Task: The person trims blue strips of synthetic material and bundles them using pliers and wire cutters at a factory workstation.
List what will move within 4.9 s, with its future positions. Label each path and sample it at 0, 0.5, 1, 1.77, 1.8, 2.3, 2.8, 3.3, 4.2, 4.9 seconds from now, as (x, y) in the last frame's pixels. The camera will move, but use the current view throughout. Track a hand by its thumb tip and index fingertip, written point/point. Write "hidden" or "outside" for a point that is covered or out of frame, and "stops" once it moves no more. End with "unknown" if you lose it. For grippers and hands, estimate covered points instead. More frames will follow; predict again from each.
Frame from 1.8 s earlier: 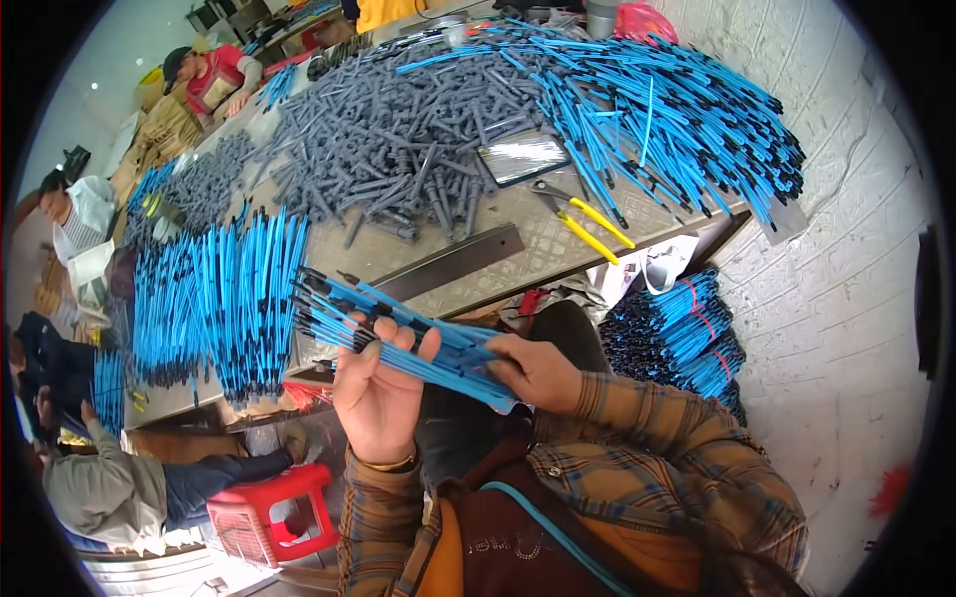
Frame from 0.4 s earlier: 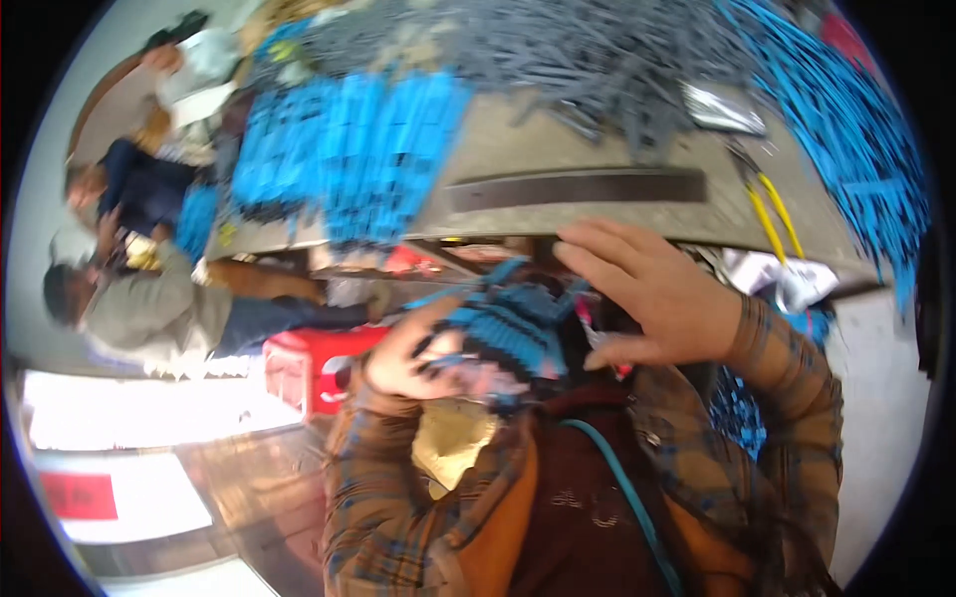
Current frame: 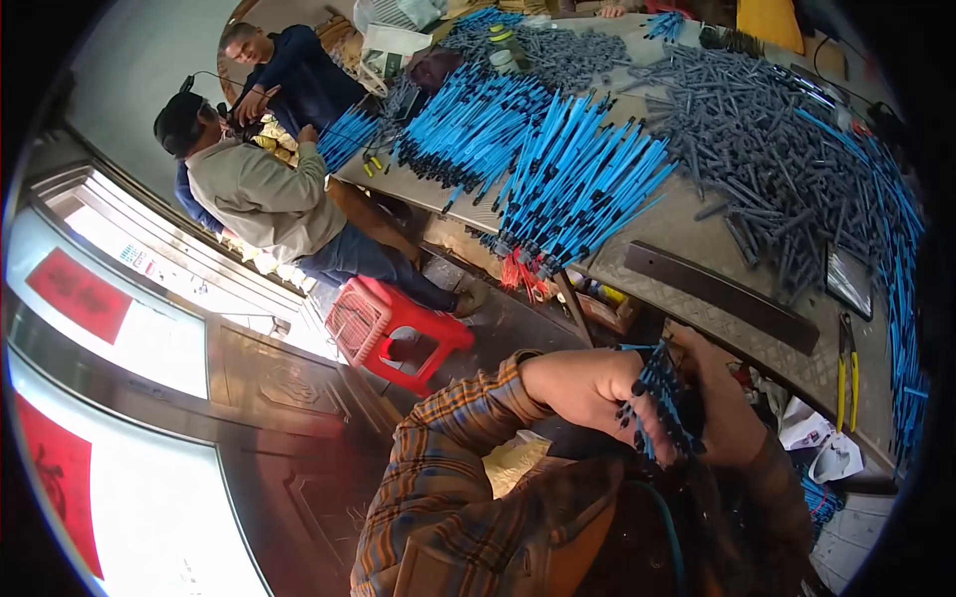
bundle of blue ribs with black fittings: (657, 400) (576, 433) (585, 446) (669, 362) (689, 347) (705, 329) (723, 327) (732, 311) (730, 317) (729, 320)
left hand: (638, 448)/(655, 458) (637, 481)/(658, 487) (618, 465)/(643, 469) (668, 403)/(694, 399) (674, 399)/(700, 395) (709, 372)/(728, 359) (732, 359)/(745, 354) (737, 349)/(748, 345) (735, 356)/(749, 348) (736, 358)/(748, 351)
right hand: (664, 445)/(680, 343) (659, 443)/(670, 353) (649, 482)/(651, 386) (730, 310)/(700, 283) (736, 284)/(708, 260) (859, 296)/(862, 289) (857, 298)/(859, 299) (853, 289)/(856, 284) (858, 280)/(860, 280) (856, 288)/(859, 283)

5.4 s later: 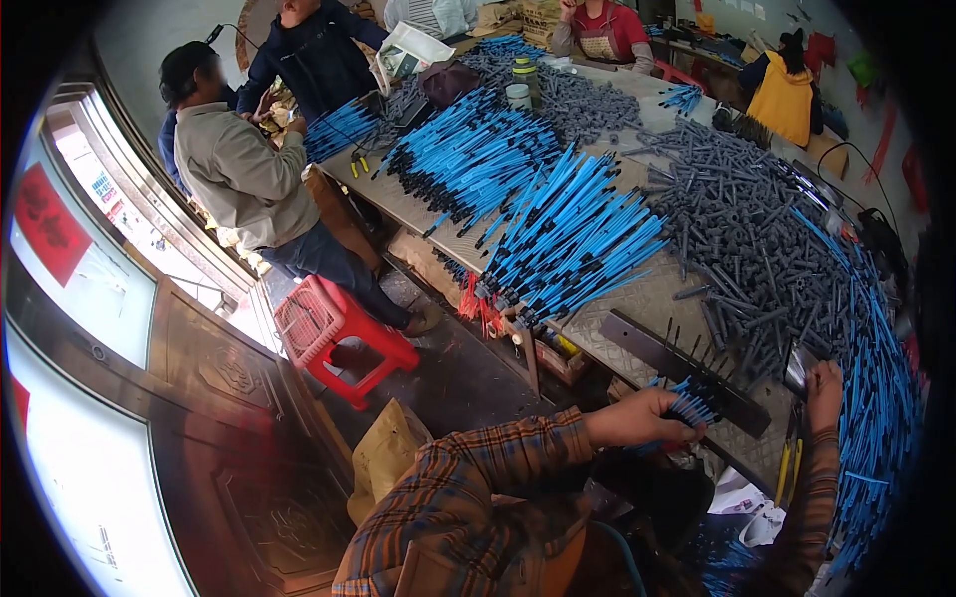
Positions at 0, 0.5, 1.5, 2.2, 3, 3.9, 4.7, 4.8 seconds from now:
bundle of blue ribs with black fittings: (689, 401) (684, 411) (674, 401) (674, 407) (672, 412) (674, 403) (687, 412) (693, 410)
thin metal wire: hidden hidden (710, 435) (706, 422) (690, 414) (683, 401) hidden hidden
left hand: (688, 438)/(701, 432) (682, 441)/(697, 435) (677, 427)/(691, 420) (677, 435)/(691, 429) (675, 438)/(687, 436) (672, 441)/(680, 441) (683, 441)/(695, 440) (691, 440)/(701, 437)
right hand: (814, 376)/(818, 378) (814, 377)/(816, 378) (727, 422)/(727, 406) (715, 425)/(714, 405) (707, 433)/(703, 416) (700, 425)/(702, 413) (801, 361)/(808, 354) (811, 375)/(815, 372)

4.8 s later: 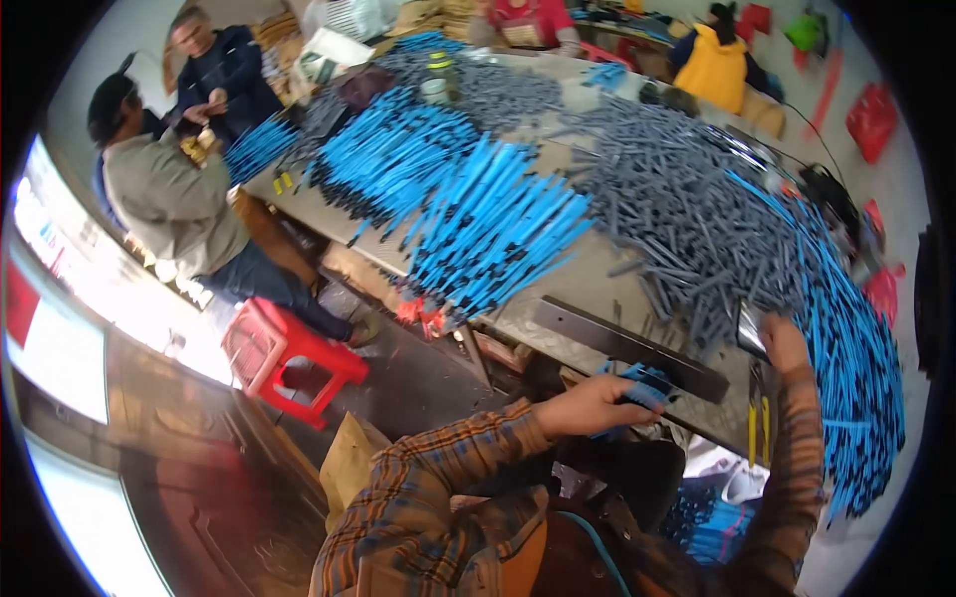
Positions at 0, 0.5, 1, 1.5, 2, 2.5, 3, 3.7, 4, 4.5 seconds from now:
bundle of blue ribs with black fittings: (642, 385) (645, 384) (642, 381) (641, 386) (623, 379) (628, 385) (629, 385) (627, 388) (634, 391) (635, 395)
thin metal wire: hidden hidden hidden hidden hidden (683, 385) (681, 383) (661, 379) hidden hidden
left hand: (645, 416)/(656, 410) (650, 414)/(659, 411) (648, 413)/(659, 407) (650, 413)/(661, 410) (628, 407)/(639, 403) (631, 413)/(643, 409) (631, 411)/(644, 409) (628, 421)/(641, 417) stops
right hand: (765, 329)/(768, 326) (768, 335)/(772, 332) (771, 328)/(775, 328) (773, 328)/(776, 329) (727, 354)/(723, 343) (696, 409)/(693, 391) (694, 401)/(690, 383) (673, 397)/(667, 371) (662, 400)/(660, 372) (668, 399)/(658, 378)

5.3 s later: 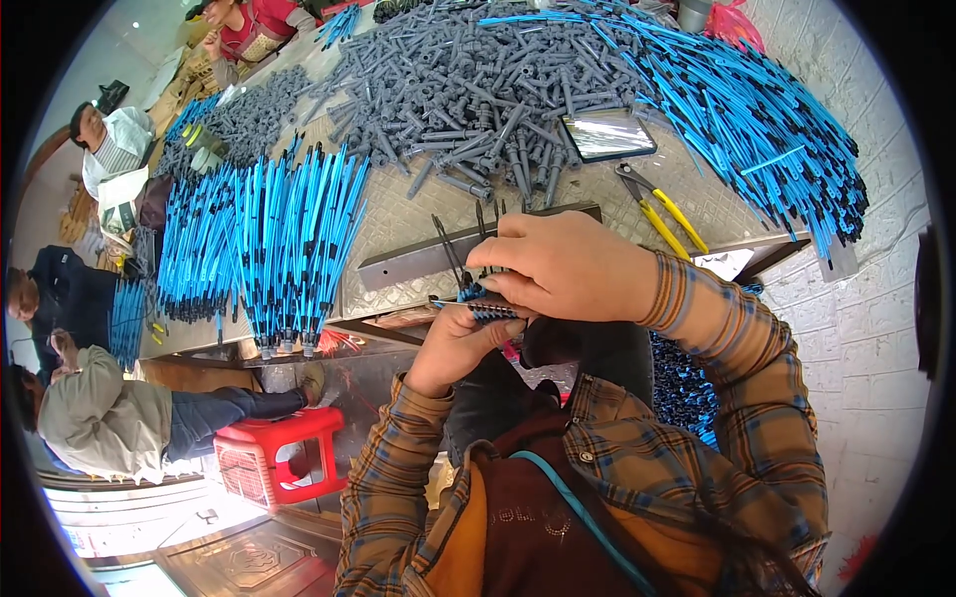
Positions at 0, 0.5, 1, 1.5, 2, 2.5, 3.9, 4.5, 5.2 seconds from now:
right hand: (504, 281)/(490, 269) (496, 278)/(482, 266) (493, 281)/(482, 268) (484, 290)/(472, 269) (483, 291)/(471, 275) (485, 291)/(472, 280) (534, 264)/(531, 256) (613, 136)/(617, 133) (612, 129)/(613, 130)

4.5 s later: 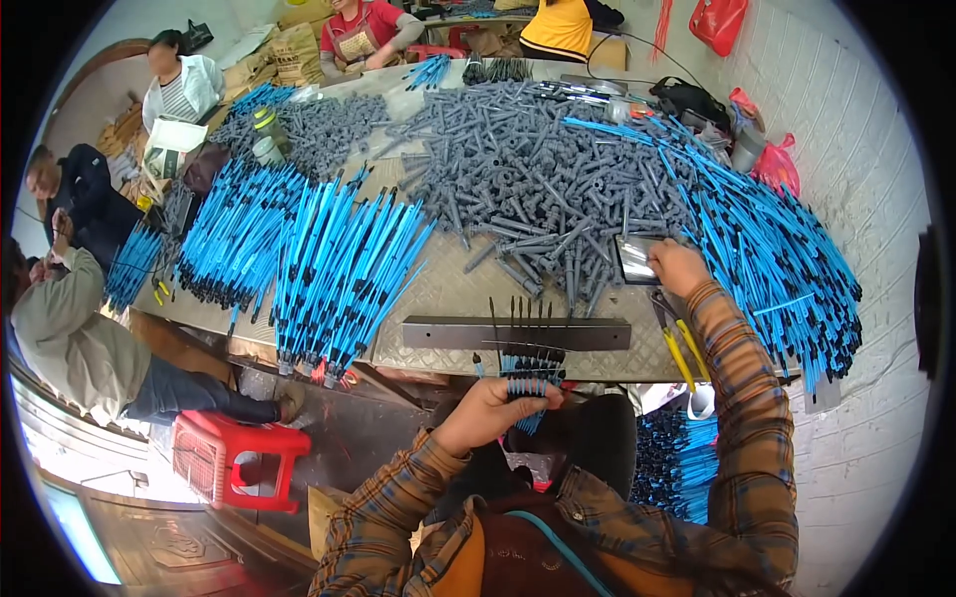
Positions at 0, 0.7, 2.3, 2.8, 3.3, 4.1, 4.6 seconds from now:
bundle of blue ribs with black fittings: (529, 376) (512, 376) hidden hidden (508, 366) (499, 364) (497, 366)
thin metal wire: hidden hidden (562, 305) (545, 299) (523, 296) (495, 295) hidden
right hand: (653, 259)/(657, 256) (654, 253)/(654, 253) (580, 311)/(578, 305) (562, 304)/(561, 302) (534, 302)/(536, 299) (506, 299)/(495, 292) (498, 304)/(502, 295)

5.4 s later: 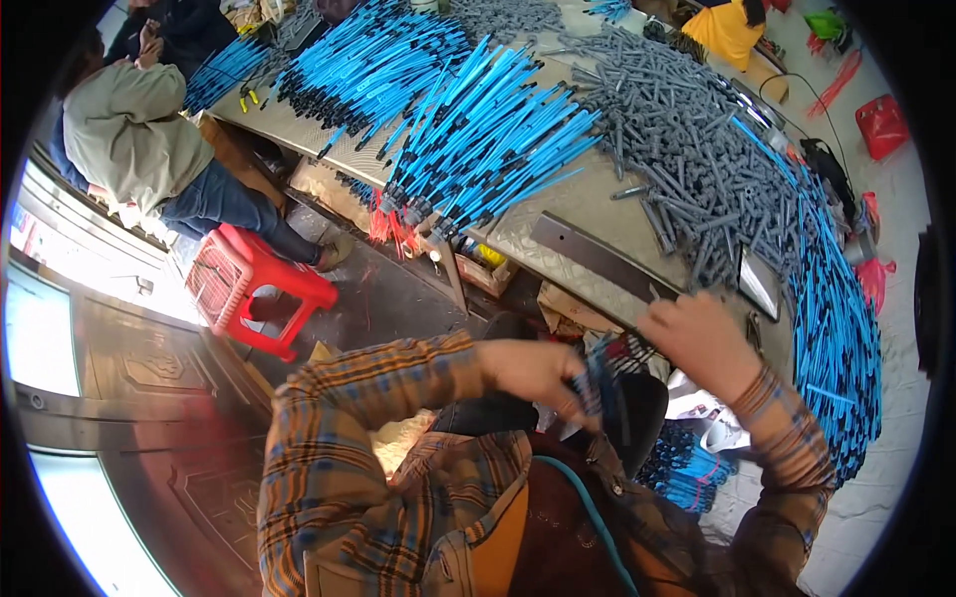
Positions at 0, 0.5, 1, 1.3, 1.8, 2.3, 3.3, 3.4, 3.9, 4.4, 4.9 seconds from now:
bundle of blue ribs with black fittings: (600, 381) (534, 410) (588, 418) (577, 402) (563, 380) (567, 366) (569, 372) (563, 372) (578, 375) (571, 387) (566, 369)
gray plastic tube fitting: hidden hidden hidden hidden hidden hidden hidden hidden (650, 146) (674, 183) (561, 282)
left hand: (584, 422)/(595, 422) (547, 450)/(549, 438) (591, 442)/(593, 429) (595, 414)/(599, 393) (582, 384)/(586, 365) (576, 364)/(588, 326) (586, 268)/(591, 253) (614, 194)/(615, 186) (654, 154)/(641, 150) (682, 175)/(672, 168) (570, 260)/(566, 263)
right hand: (664, 342)/(646, 322) (558, 439)/(544, 411) (549, 467)/(544, 425) (535, 420)/(548, 387) (528, 397)/(546, 366) (546, 366)/(543, 364) (556, 360)/(548, 359) (554, 362)/(547, 361) (568, 366)/(559, 369) (559, 374)/(553, 373) (553, 362)/(545, 363)

